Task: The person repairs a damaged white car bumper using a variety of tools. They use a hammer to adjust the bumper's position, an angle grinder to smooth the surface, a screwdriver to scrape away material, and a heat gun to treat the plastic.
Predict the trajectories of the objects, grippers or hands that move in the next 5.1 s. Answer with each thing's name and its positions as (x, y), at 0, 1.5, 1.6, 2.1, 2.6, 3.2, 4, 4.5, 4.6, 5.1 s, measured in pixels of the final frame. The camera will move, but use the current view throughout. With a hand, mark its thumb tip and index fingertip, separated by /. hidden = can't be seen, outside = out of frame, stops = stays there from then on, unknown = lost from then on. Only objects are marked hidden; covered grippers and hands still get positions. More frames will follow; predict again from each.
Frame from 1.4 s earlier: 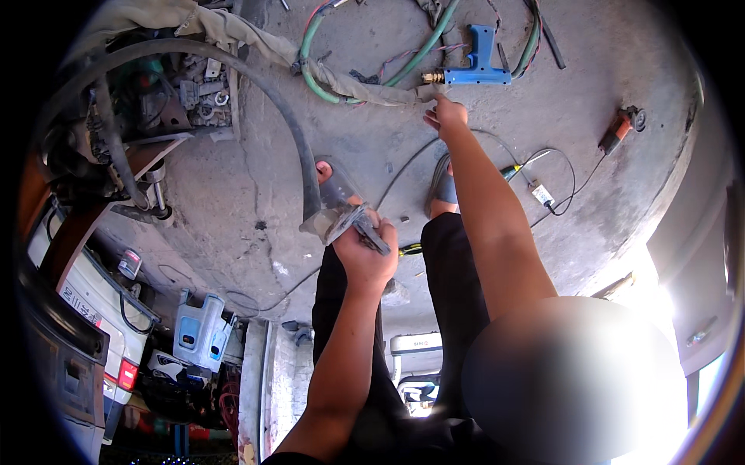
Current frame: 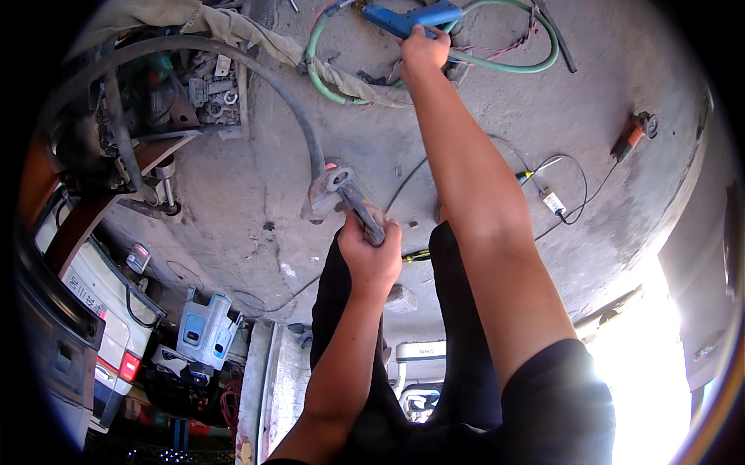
blue spot welding gun: (413, 19) (438, 74) (464, 88) (571, 128) (520, 115) (445, 24) hidden hidden hidden hidden
locking-pliers ground clamp with black cable: (355, 207) (323, 188) (320, 184) (359, 190) (358, 192) (371, 194) (378, 280) hidden hidden hidden
cloth-wrapped green welding cable: (384, 93) (458, 101) (510, 135) (580, 229) (599, 94) outside outside outside outside hidden
left hand: (390, 222)/(376, 223) (372, 215)/(357, 216) (372, 211)/(356, 212) (393, 217)/(382, 222) (394, 217)/(383, 219) (405, 224)/(393, 224) (411, 301)/(399, 307) unknown
right hand: (413, 30)/(425, 32) (497, 86)/(500, 80) (557, 113)/(561, 109) (610, 210)/(628, 191) unknown

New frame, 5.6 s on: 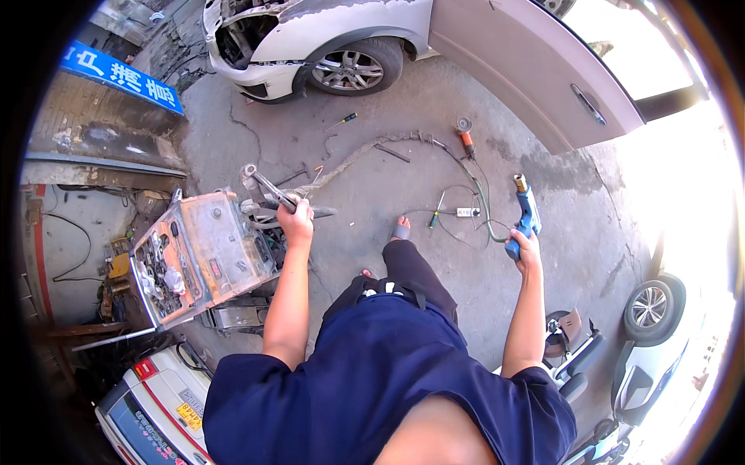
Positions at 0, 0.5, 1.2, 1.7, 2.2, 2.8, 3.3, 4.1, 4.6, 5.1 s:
blue spot welding gun: (526, 215) (519, 151) (454, 119) (417, 113) (420, 124) (408, 110) (350, 28) (353, 24) (390, 96) (449, 122)
locking-pliers ground clamp with black cable: (272, 191) (237, 63) (281, 49) (287, 49) stops
left hand: (304, 197)/(298, 201) (268, 64)/(261, 70) (299, 59)/(282, 68) (304, 61)/(287, 66) (301, 60)/(284, 66) (300, 61)/(281, 65) (300, 60)/(282, 64) (300, 61)/(283, 65) (317, 75)/(299, 74) (320, 158)/(317, 153)
right hand: (512, 228)/(516, 224) (526, 154)/(497, 130) (450, 101)/(433, 106) (405, 90)/(390, 98) (408, 97)/(394, 106) (396, 85)/(382, 93) (339, 24)/(334, 31) (345, 17)/(335, 23) (378, 72)/(362, 77) (432, 109)/(431, 118)

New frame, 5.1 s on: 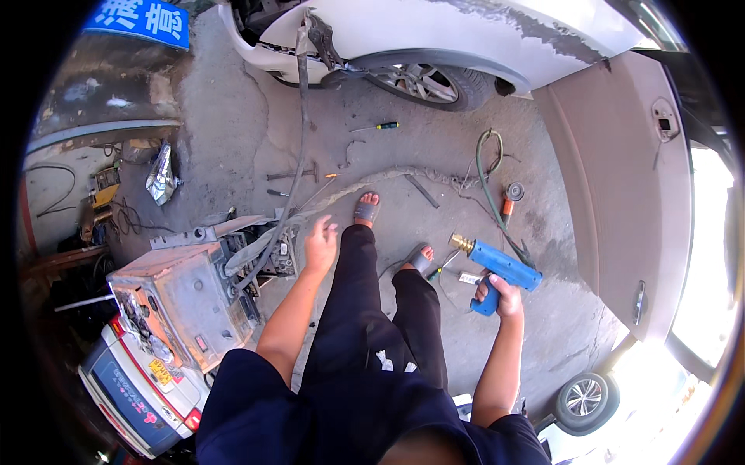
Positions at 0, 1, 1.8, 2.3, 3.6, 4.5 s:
blue spot welding gun: (501, 270) (297, 392) (318, 368) (347, 374) (343, 346) (354, 315)
left hand: (329, 228)/(327, 218) (277, 373)/(284, 375) (307, 392)/(314, 378) (335, 398)/(342, 385) (339, 365)/(344, 356) (349, 327)/(358, 322)
right hand: (492, 276)/(485, 274) (302, 407)/(272, 391) (483, 251)/(484, 252) (526, 301)/(524, 298) (331, 306)/(334, 302) (227, 252)/(224, 244)

